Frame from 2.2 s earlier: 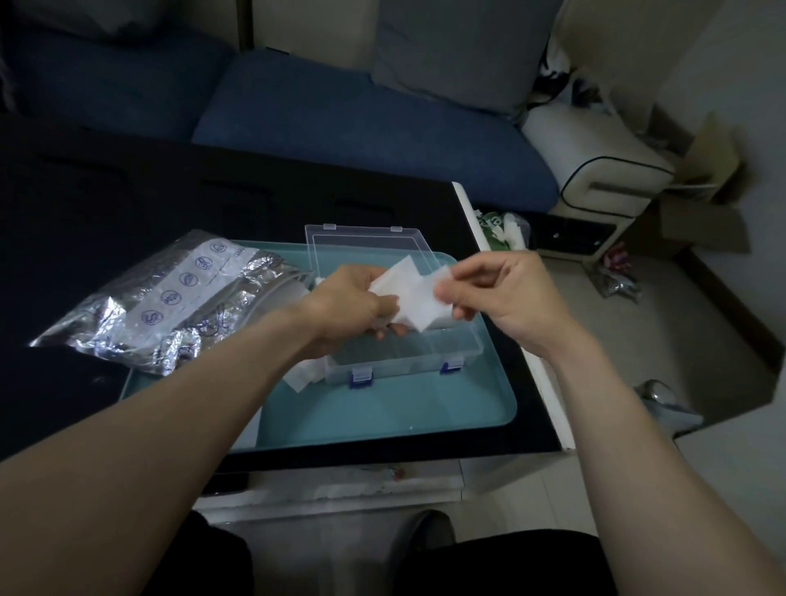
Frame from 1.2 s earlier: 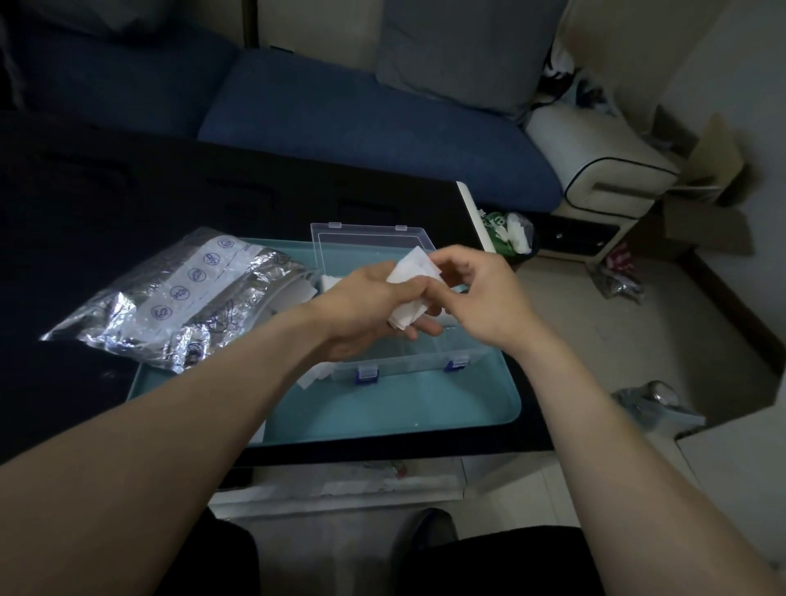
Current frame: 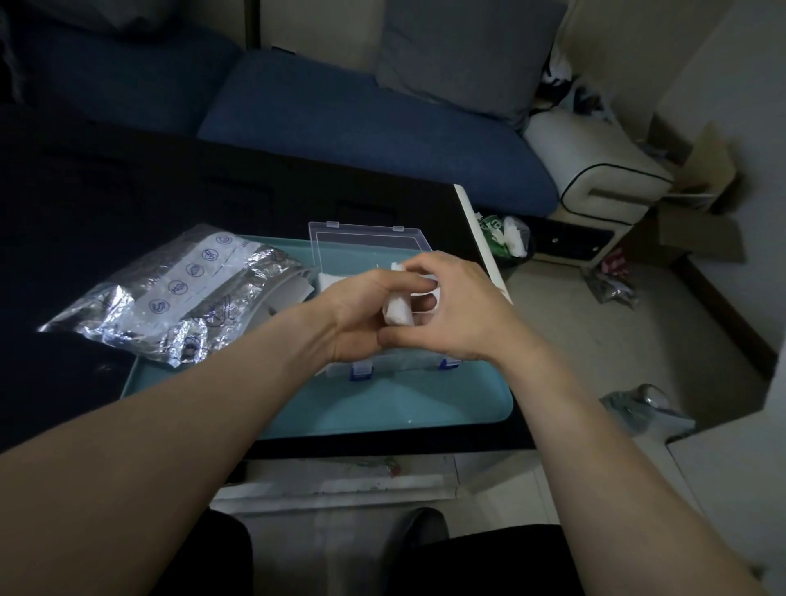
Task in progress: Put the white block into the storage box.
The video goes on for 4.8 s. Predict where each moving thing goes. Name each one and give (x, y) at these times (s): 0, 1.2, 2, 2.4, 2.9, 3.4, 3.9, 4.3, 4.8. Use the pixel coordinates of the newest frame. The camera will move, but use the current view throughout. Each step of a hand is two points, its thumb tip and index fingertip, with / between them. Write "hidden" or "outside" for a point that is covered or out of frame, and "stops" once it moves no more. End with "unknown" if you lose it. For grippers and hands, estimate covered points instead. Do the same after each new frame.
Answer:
small stack of white pads: (400, 305) (409, 332) (441, 288) (433, 298) (430, 299) stops
silver foil bag: (187, 297) (187, 297) (187, 297) (187, 297) (187, 297) (160, 295) (164, 299) (170, 299) (206, 316)
left hand: (437, 289)/(447, 283) (431, 367)/(438, 350) (416, 315)/(419, 295) (417, 325)/(416, 301) (354, 266)/(355, 245) (240, 281)/(242, 291) (257, 276)/(249, 282) (254, 268)/(244, 276) (233, 269)/(246, 277)
right hand: (379, 336)/(391, 280) (426, 337)/(407, 308) (457, 274)/(440, 264) (445, 284)/(438, 275) (394, 261)/(393, 248) (254, 345)/(266, 290) (262, 335)/(287, 319) (274, 313)/(270, 311) (254, 318)/(265, 296)

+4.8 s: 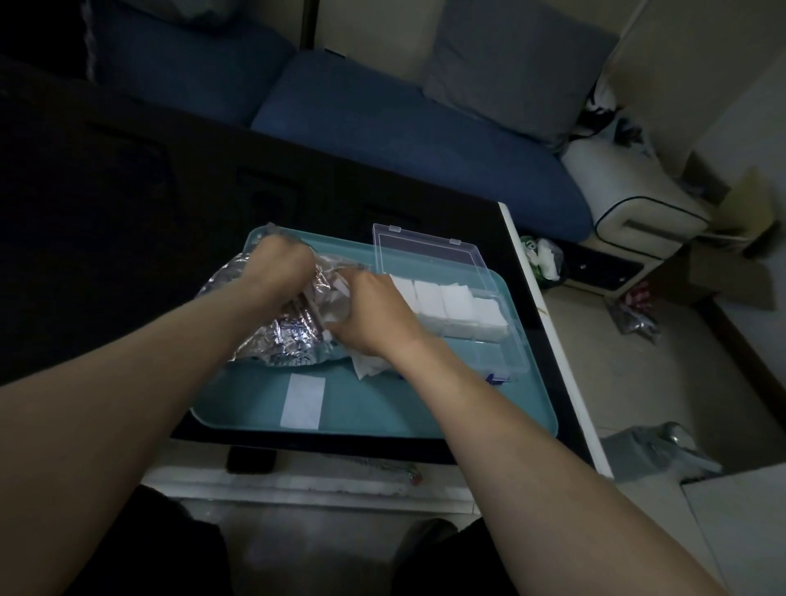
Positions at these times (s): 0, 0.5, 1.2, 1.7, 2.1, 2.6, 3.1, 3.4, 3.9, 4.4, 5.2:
loose bunch of white pads: (340, 295) (373, 281) (482, 278) (498, 293) (499, 308) (491, 311) (491, 301) (491, 310) (479, 290) (490, 289) (485, 307)
left hand: (306, 265)/(316, 274) (311, 258)/(315, 273) (442, 275)/(453, 288) (470, 300)/(479, 307) (482, 315)/(487, 322) (480, 294)/(494, 323) (455, 302)/(472, 307) (472, 294)/(488, 314) (446, 296)/(458, 293) (468, 292)/(481, 290) (503, 302)/(520, 320)
right hand: (320, 314)/(330, 294) (355, 293)/(363, 292) (484, 271)/(468, 280) (512, 280)/(508, 281) (501, 290)/(511, 300) (476, 314)/(487, 318) (495, 302)/(497, 299) (491, 312)/(505, 304) (520, 280)/(516, 288) (492, 290)/(500, 288) (476, 317)/(506, 295)

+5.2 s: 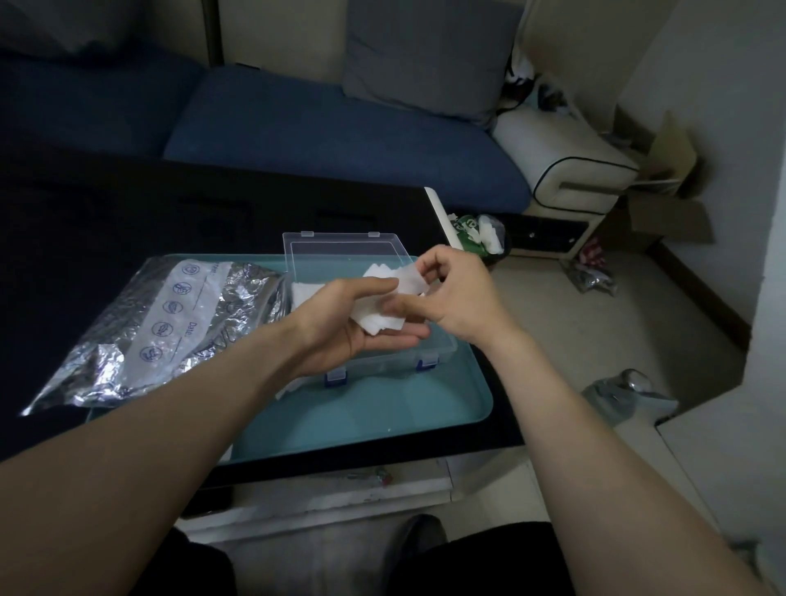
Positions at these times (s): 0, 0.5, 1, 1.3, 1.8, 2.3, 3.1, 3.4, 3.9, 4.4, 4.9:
loose bunch of white pads: (384, 297) (371, 302) (366, 306) (353, 312) (271, 245) (240, 259) (196, 279) (198, 280) (257, 320) (315, 267) (326, 272)
silver foil bag: (171, 328) (171, 328) (171, 328) (171, 328) (162, 327) (189, 347) (177, 344) (174, 347) (162, 347) (140, 332) (140, 332)
left hand: (399, 289)/(422, 304) (398, 298)/(416, 299) (403, 324)/(401, 321) (390, 300)/(404, 296) (291, 248)/(286, 254) (229, 307)/(196, 303) (216, 299)/(214, 305) (213, 301)/(212, 302) (217, 299)/(210, 307) (304, 261)/(277, 261) (304, 261)/(293, 266)
right hand: (376, 310)/(408, 281) (350, 370)/(353, 248) (365, 341)/(363, 290) (348, 356)/(343, 283) (315, 346)/(317, 298) (276, 379)/(269, 359) (217, 348)/(245, 348) (224, 349)/(233, 341) (267, 317)/(286, 322) (333, 268)/(331, 262) (347, 275)/(355, 267)

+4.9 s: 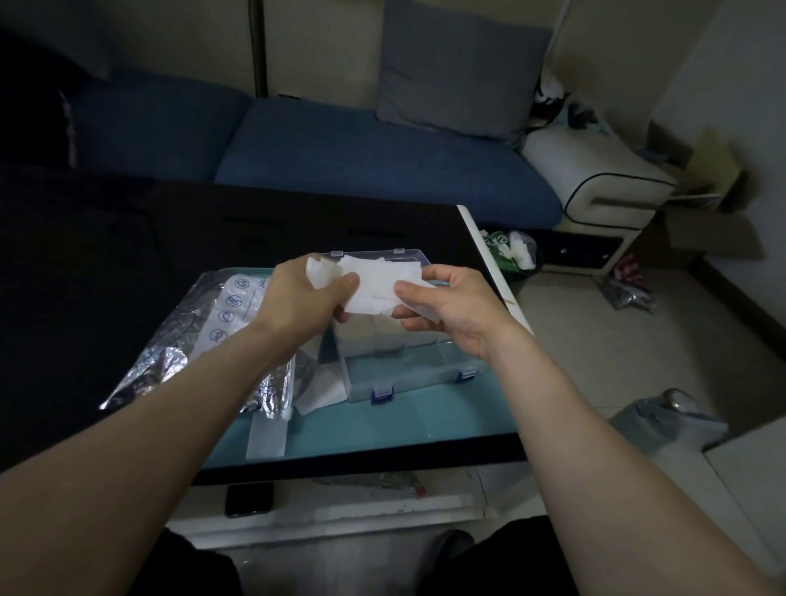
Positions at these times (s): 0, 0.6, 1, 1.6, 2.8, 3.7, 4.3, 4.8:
loose bunch of white pads: (373, 284) (376, 286) (381, 292) (382, 313) (385, 307) (372, 301) (383, 319) (377, 320)
left hand: (354, 274)/(343, 278) (363, 282)/(350, 278) (378, 289)/(368, 283) (388, 312)/(388, 313) (379, 306)/(377, 300) (368, 283)/(370, 287) (381, 280)/(419, 306) (379, 283)/(394, 306)
right hand: (393, 287)/(399, 280) (410, 283)/(419, 279) (389, 279)/(414, 274) (382, 294)/(398, 263) (400, 309)/(405, 302) (384, 295)/(396, 294) (399, 307)/(394, 284) (386, 311)/(398, 295)

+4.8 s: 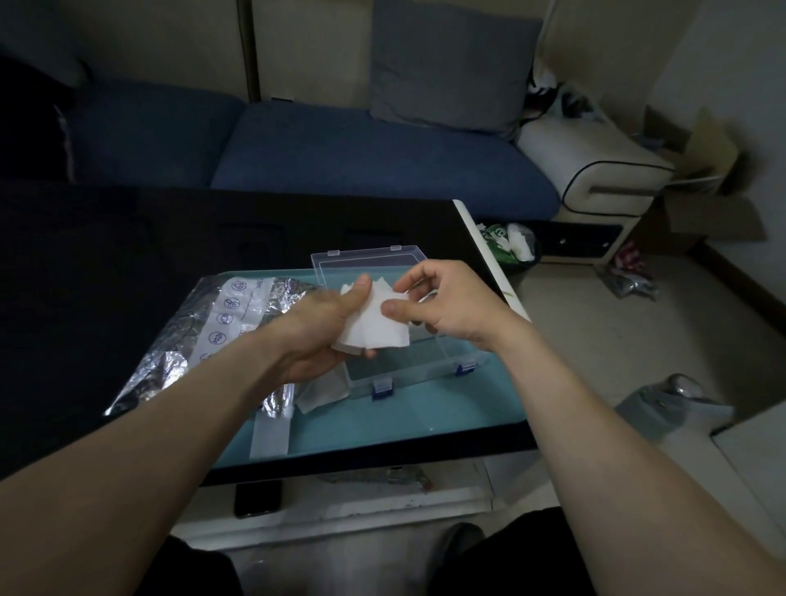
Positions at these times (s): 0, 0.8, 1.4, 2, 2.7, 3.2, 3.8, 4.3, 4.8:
loose bunch of white pads: (373, 317) (369, 301) (370, 282) (374, 294) (371, 297) (365, 311) (379, 302) (378, 294) (341, 261)
left hand: (374, 280)/(390, 302) (376, 290)/(376, 302) (354, 284)/(360, 290) (365, 283)/(370, 290) (374, 297)/(370, 295) (356, 291)/(362, 299) (371, 283)/(369, 288) (368, 273)/(370, 282) (326, 243)/(327, 256)
right hand: (382, 308)/(394, 291) (375, 321)/(390, 291) (406, 273)/(408, 273) (389, 319)/(406, 297) (383, 304)/(385, 291) (373, 320)/(375, 302) (388, 318)/(399, 300) (384, 305)/(396, 280) (349, 274)/(350, 284)

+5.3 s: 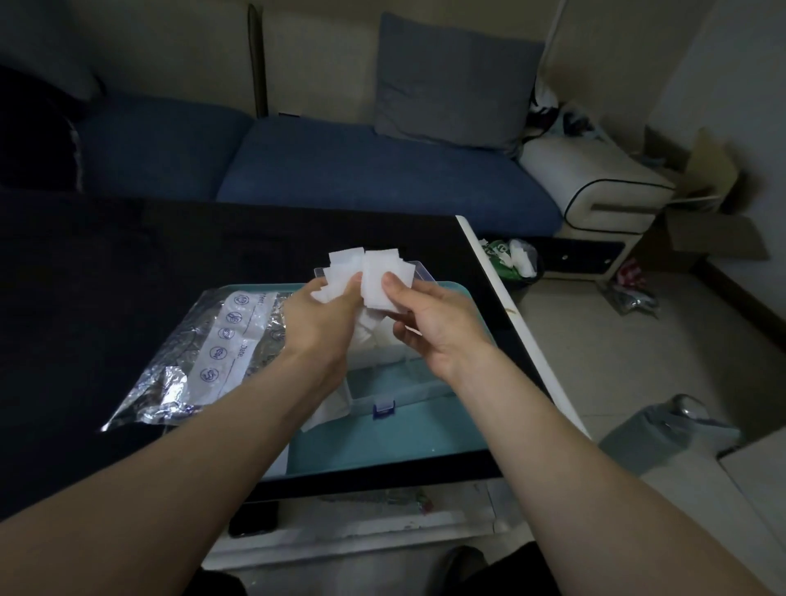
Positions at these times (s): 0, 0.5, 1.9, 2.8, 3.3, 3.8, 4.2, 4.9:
loose bunch of white pads: (367, 280) (386, 278) (395, 293) (387, 349) (387, 323) (376, 344) (381, 351) (380, 342)
left hand: (362, 272)/(357, 277) (378, 284)/(371, 286) (383, 301)/(381, 305) (403, 321)/(416, 326) (408, 300)/(435, 302) (411, 310)/(422, 310) (416, 323)/(425, 321) (415, 337)/(424, 327)
right hand: (380, 279)/(383, 279) (408, 270)/(413, 268) (406, 282)/(408, 282) (411, 318)/(394, 312) (362, 357)/(374, 271) (366, 391)/(371, 274) (364, 393)/(370, 312) (369, 392)/(359, 290)

